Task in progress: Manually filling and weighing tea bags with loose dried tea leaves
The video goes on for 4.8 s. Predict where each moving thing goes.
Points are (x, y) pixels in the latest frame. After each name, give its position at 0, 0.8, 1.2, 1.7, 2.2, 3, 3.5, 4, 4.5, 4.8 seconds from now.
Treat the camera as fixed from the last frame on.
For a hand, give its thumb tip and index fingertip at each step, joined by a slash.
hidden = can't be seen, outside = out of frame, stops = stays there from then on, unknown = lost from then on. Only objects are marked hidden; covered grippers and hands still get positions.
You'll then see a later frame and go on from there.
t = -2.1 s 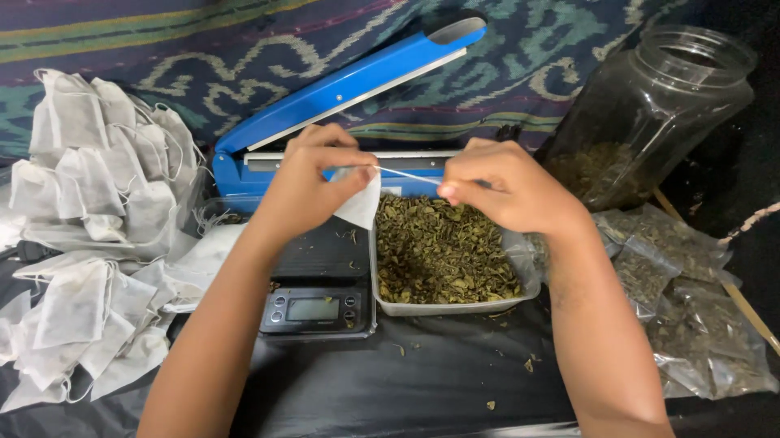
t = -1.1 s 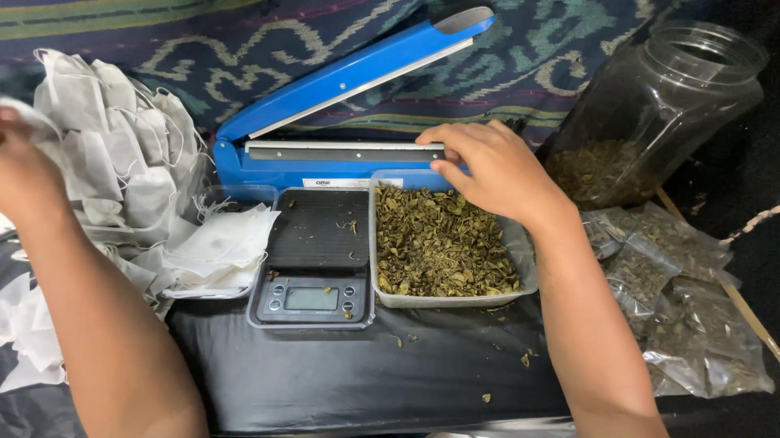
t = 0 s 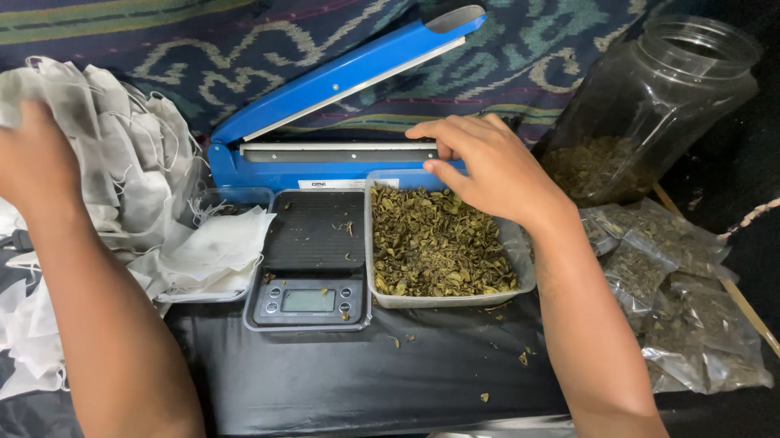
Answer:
white drawstring tea bag: hidden (237, 234) (218, 224) (382, 175) (420, 177) (422, 166) (406, 183) (418, 183) (409, 167) (413, 168)
left hand: (32, 93)/(51, 139) (225, 229)/(214, 218) (223, 196)/(214, 196) (349, 150)/(353, 157) (408, 180)/(406, 181) (397, 162)/(410, 168) (391, 163)/(402, 164) (400, 165)/(410, 165) (406, 161)/(415, 176) (413, 165)/(417, 178)
right hand: (431, 166)/(410, 136) (427, 167)/(409, 148) (429, 166)/(411, 147) (406, 205)/(401, 188) (410, 165)/(412, 183) (408, 164)/(429, 188) (399, 156)/(406, 186) (412, 166)/(417, 184) (403, 155)/(410, 177) (409, 152)/(418, 174)

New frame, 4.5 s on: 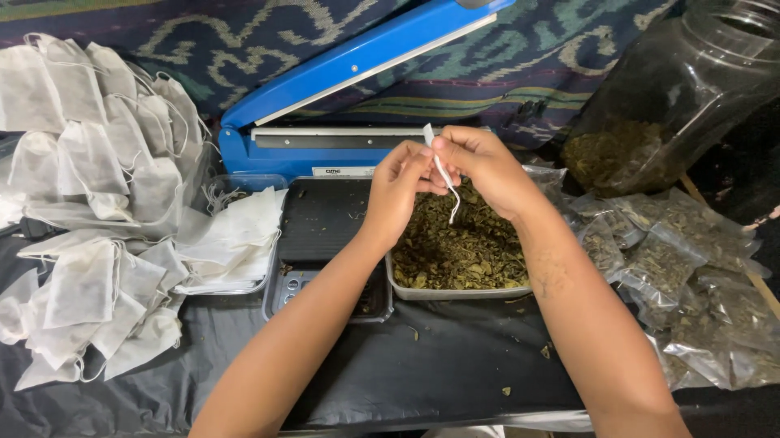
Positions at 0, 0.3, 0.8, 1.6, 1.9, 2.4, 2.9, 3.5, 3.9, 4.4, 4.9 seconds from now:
white drawstring tea bag: (436, 156) (439, 157) (435, 166) (426, 197) (458, 155) (453, 157) (451, 155) (446, 152) (446, 154) (445, 154) (451, 146)
left hand: (433, 150)/(440, 165) (439, 154)/(443, 167) (429, 148)/(439, 165) (423, 167)/(418, 185) (473, 206)/(476, 217) (481, 292)/(508, 290) (454, 252)/(465, 234) (487, 291)/(526, 284) (484, 292)/(517, 286) (470, 294)/(478, 271) (457, 217)/(462, 220)
right hand: (430, 143)/(438, 167) (435, 140)/(445, 163) (439, 162)/(433, 146) (439, 171)/(433, 180) (480, 137)/(464, 151) (474, 137)/(457, 148) (471, 141)/(455, 151) (461, 143)/(449, 149) (463, 143)/(447, 148) (462, 146)/(446, 151) (470, 139)/(459, 143)

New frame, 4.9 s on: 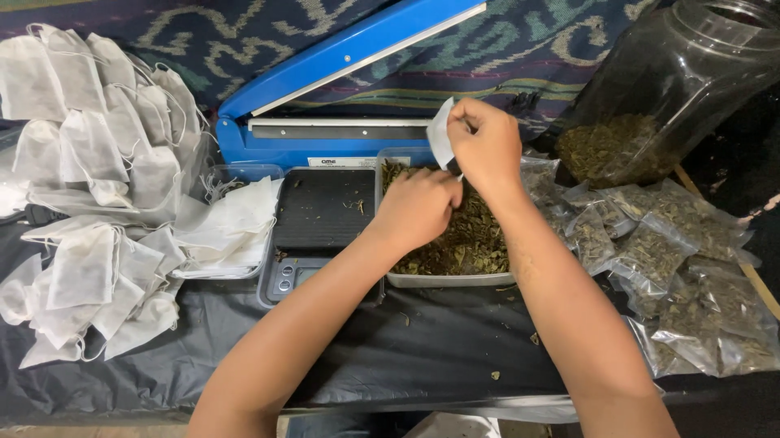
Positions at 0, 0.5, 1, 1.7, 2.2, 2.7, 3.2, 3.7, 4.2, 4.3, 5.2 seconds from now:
white drawstring tea bag: (441, 134) (452, 120) (403, 139) (409, 125) (417, 134) (437, 123) (436, 148) (428, 147) (397, 137) stops
left hand: (448, 204)/(453, 208) (429, 160)/(437, 151) (386, 123)/(400, 119) (416, 131)/(396, 129) (415, 155)/(399, 120) (412, 168)/(412, 126) (439, 173)/(430, 101) (421, 162)/(426, 116) (404, 152)/(386, 119) (402, 153)/(387, 121) (401, 159)/(394, 128)
right hand: (460, 127)/(449, 130) (481, 115)/(469, 125) (428, 137)/(422, 150) (425, 139)/(430, 132) (432, 147)/(439, 132) (446, 128)/(442, 116) (430, 140)/(426, 125) (429, 143)/(440, 140) (421, 185)/(429, 177) (411, 218)/(433, 192) (431, 179)/(428, 171)

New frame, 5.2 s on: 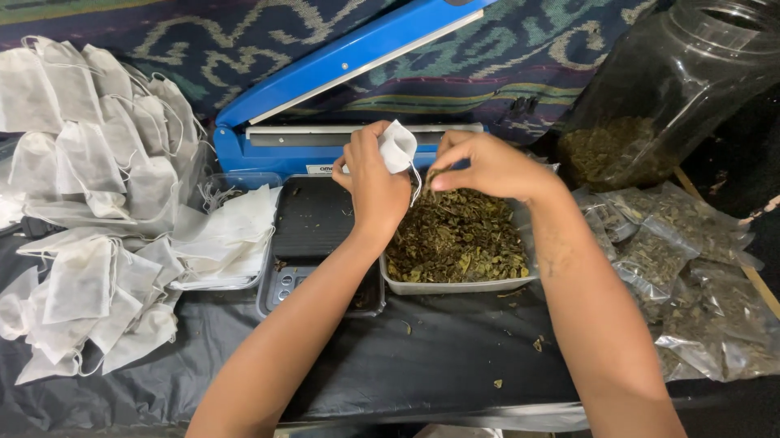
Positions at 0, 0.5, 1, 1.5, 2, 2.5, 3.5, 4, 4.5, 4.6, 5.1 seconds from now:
white drawstring tea bag: (397, 147) (409, 155) (412, 160) (410, 157) (405, 155) (410, 156) (414, 158) (412, 157) (425, 166) (427, 168) (410, 155)
left hand: (398, 166)/(390, 134) (406, 176)/(407, 140) (414, 178)/(411, 143) (413, 175)/(408, 144) (409, 174)/(400, 143) (412, 174)/(405, 147) (417, 177)/(409, 152) (412, 176)/(407, 151) (432, 187)/(423, 154) (434, 190)/(427, 157) (421, 174)/(410, 150)
right hand: (428, 186)/(425, 177) (425, 148)/(426, 137) (419, 160)/(419, 148) (450, 146)/(438, 139) (433, 263)/(436, 234) (436, 183)/(437, 173) (424, 241)/(433, 214) (430, 256)/(435, 241) (441, 168)/(448, 150) (438, 171)/(446, 153) (452, 174)/(441, 171)

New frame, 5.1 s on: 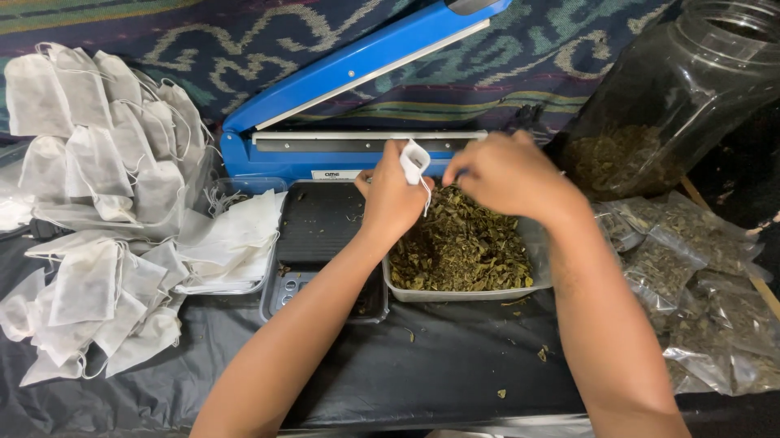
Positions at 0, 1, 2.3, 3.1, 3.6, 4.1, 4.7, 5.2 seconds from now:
white drawstring tea bag: (414, 163) (417, 166) (440, 180) (453, 198) (447, 184) (421, 170) (445, 184) (449, 196)
left hand: (426, 182)/(415, 158) (426, 185)/(415, 161) (426, 188)/(430, 159) (457, 216)/(459, 183) (454, 203)/(450, 174) (432, 181)/(421, 156) (438, 206)/(450, 166) (441, 214)/(455, 170)
right hand: (456, 183)/(446, 180) (446, 209)/(444, 203) (457, 276)/(458, 257) (466, 199)/(464, 187) (480, 165)/(466, 166) (448, 281)/(449, 252) (475, 188)/(498, 197) (472, 188)/(459, 172)

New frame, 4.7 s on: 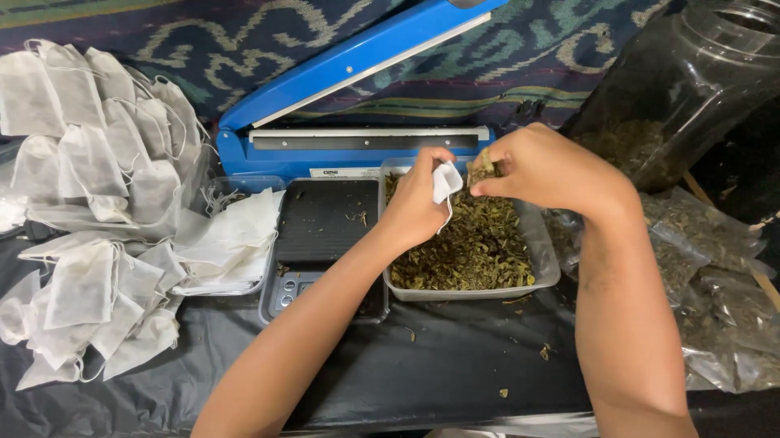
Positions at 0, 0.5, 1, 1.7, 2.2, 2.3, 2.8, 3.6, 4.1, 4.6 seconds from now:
white drawstring tea bag: (446, 183) (450, 194) (445, 195) (444, 192) (432, 184) (442, 167) (439, 173) (447, 181) (452, 192) (446, 183)
left hand: (439, 204)/(451, 163) (443, 212)/(457, 168) (444, 211)/(455, 167) (440, 206)/(449, 158) (439, 201)/(439, 144) (460, 203)/(445, 144) (469, 197)/(461, 170) (467, 202)/(462, 171) (469, 207)/(472, 183) (466, 205)/(475, 184)
right hand: (477, 186)/(501, 195) (474, 187)/(461, 170) (456, 196)/(455, 192) (453, 185)/(440, 183) (453, 177)/(448, 180) (455, 165)/(452, 162) (457, 174)/(443, 135) (460, 171)/(456, 168) (469, 187)/(464, 190) (461, 164)/(459, 171)

